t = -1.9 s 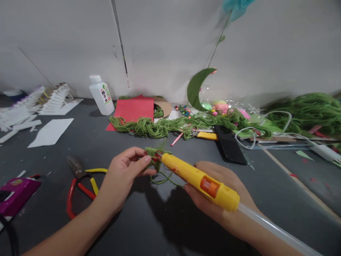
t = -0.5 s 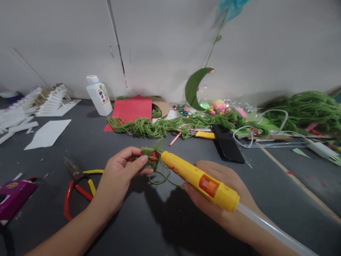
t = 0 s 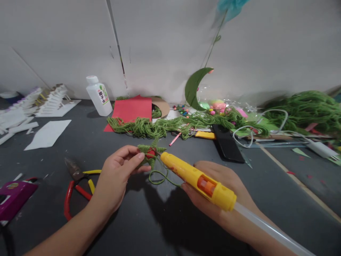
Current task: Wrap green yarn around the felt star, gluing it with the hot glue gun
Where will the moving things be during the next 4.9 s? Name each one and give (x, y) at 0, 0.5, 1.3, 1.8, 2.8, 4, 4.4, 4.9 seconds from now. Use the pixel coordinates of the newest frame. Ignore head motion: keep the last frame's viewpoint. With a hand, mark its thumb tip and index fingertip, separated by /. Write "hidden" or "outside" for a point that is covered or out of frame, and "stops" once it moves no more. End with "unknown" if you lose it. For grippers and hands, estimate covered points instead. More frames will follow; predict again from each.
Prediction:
red felt star wrapped in green yarn: (151, 154) (132, 139) (165, 172) (170, 184) (169, 188) stops
yellow hot glue gun: (198, 181) (189, 159) (187, 164) stops
left hand: (146, 153)/(142, 154) (131, 142)/(128, 145) (160, 170)/(158, 175) (166, 179)/(162, 180) (166, 186)/(164, 184) (164, 192)/(170, 186) (164, 191)/(171, 189) (163, 191)/(168, 192)
right hand: (186, 182)/(203, 197) (191, 170)/(192, 170) (177, 183)/(182, 169) (184, 180)/(179, 181) (181, 181)/(180, 186) (176, 185)/(177, 192) (177, 185)/(176, 190) (171, 184)/(173, 190)

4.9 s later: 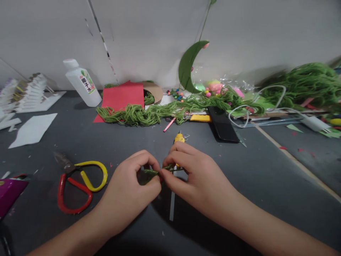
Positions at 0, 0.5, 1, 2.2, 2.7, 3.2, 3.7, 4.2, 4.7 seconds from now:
red felt star wrapped in green yarn: (159, 173) (154, 170) (154, 170) (155, 171) (156, 168) (158, 167) (159, 171) (164, 171) (166, 178)
left hand: (154, 175)/(159, 175) (150, 167)/(151, 167) (151, 167)/(150, 168) (154, 172)/(157, 173) (153, 170)/(154, 171) (156, 170)/(160, 169) (157, 162)/(158, 166) (141, 149)/(133, 165) (155, 175)/(163, 175)
right hand: (163, 167)/(165, 173) (167, 167)/(161, 169) (166, 164)/(161, 157) (164, 170)/(163, 174) (164, 169)/(160, 166) (166, 167)/(162, 168) (165, 151)/(164, 155) (170, 150)/(173, 160) (167, 156)/(170, 164)

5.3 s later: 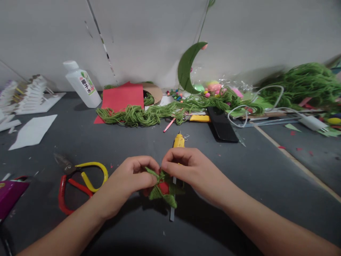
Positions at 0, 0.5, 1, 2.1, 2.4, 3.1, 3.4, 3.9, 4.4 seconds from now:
red felt star wrapped in green yarn: (163, 187) (155, 170) (154, 169) (157, 170) (156, 171) (157, 172) (157, 173) (159, 167) (146, 147)
left hand: (156, 180)/(161, 176) (152, 166)/(153, 167) (152, 169)/(152, 168) (154, 172)/(156, 173) (154, 171)/(156, 173) (155, 171)/(157, 172) (155, 170)/(156, 173) (155, 161)/(155, 163) (143, 150)/(142, 146)
right hand: (164, 166)/(167, 174) (164, 165)/(161, 166) (164, 166)/(162, 166) (163, 170)/(164, 172) (165, 170)/(165, 173) (164, 169)/(165, 173) (163, 171)/(165, 175) (167, 163)/(164, 163) (164, 176)/(148, 176)

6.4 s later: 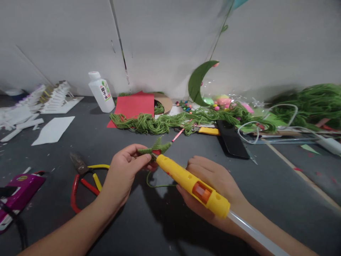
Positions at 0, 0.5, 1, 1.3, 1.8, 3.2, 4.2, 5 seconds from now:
red felt star wrapped in green yarn: (156, 151) (155, 151) (155, 151) (154, 150) (153, 151) (169, 165) (170, 168) (171, 176)
yellow hot glue gun: (193, 186) (194, 185) (194, 185) (193, 186) (193, 183) (196, 156) stops
left hand: (153, 154)/(150, 153) (154, 154)/(151, 153) (153, 154)/(150, 153) (152, 153)/(149, 152) (151, 152)/(148, 150) (166, 167)/(165, 166) (170, 169)/(168, 168) (168, 176)/(168, 175)
right hand: (181, 184)/(193, 192) (181, 183)/(195, 191) (180, 184)/(195, 192) (179, 185)/(195, 192) (180, 184)/(195, 191) (173, 177)/(175, 176) (178, 175)/(177, 179) (181, 171)/(175, 163)

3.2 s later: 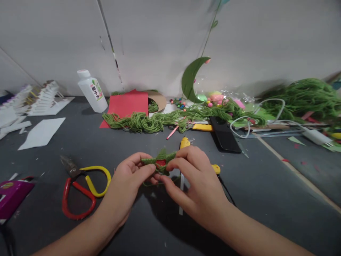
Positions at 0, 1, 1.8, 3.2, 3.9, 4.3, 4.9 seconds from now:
red felt star wrapped in green yarn: (161, 162) (162, 166) (164, 174) (165, 180) (165, 182) (159, 177) (162, 182)
left hand: (158, 164)/(157, 164) (162, 166)/(161, 166) (161, 173)/(161, 173) (162, 182)/(164, 178) (163, 182)/(162, 181) (156, 175)/(155, 172) (159, 176)/(160, 178)
right hand: (165, 175)/(167, 173) (171, 172)/(170, 176) (173, 168)/(168, 160) (173, 175)/(168, 174) (170, 176)/(163, 170) (171, 175)/(167, 178) (173, 173)/(170, 177)

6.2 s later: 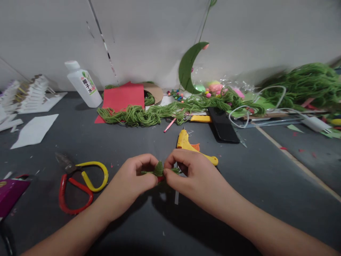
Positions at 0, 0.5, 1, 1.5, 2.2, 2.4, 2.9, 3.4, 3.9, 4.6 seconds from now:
red felt star wrapped in green yarn: (160, 174) (158, 172) (157, 166) (160, 163) (162, 169) (160, 170) (156, 168) (160, 166) (159, 169) (156, 168)
left hand: (158, 177)/(161, 175) (155, 170)/(153, 173) (156, 166)/(157, 169) (161, 170)/(160, 169) (158, 168)/(161, 169) (160, 171)/(161, 170) (156, 169)/(160, 171) (161, 173)/(163, 173) (159, 170)/(157, 167) (156, 169)/(151, 168)
right hand: (169, 171)/(167, 176) (169, 167)/(165, 168) (168, 165)/(169, 169) (169, 163)/(172, 169) (170, 160)/(171, 158) (169, 165)/(168, 165) (167, 165)/(165, 170) (169, 169)/(164, 164) (169, 165)/(161, 160) (167, 164)/(166, 170)

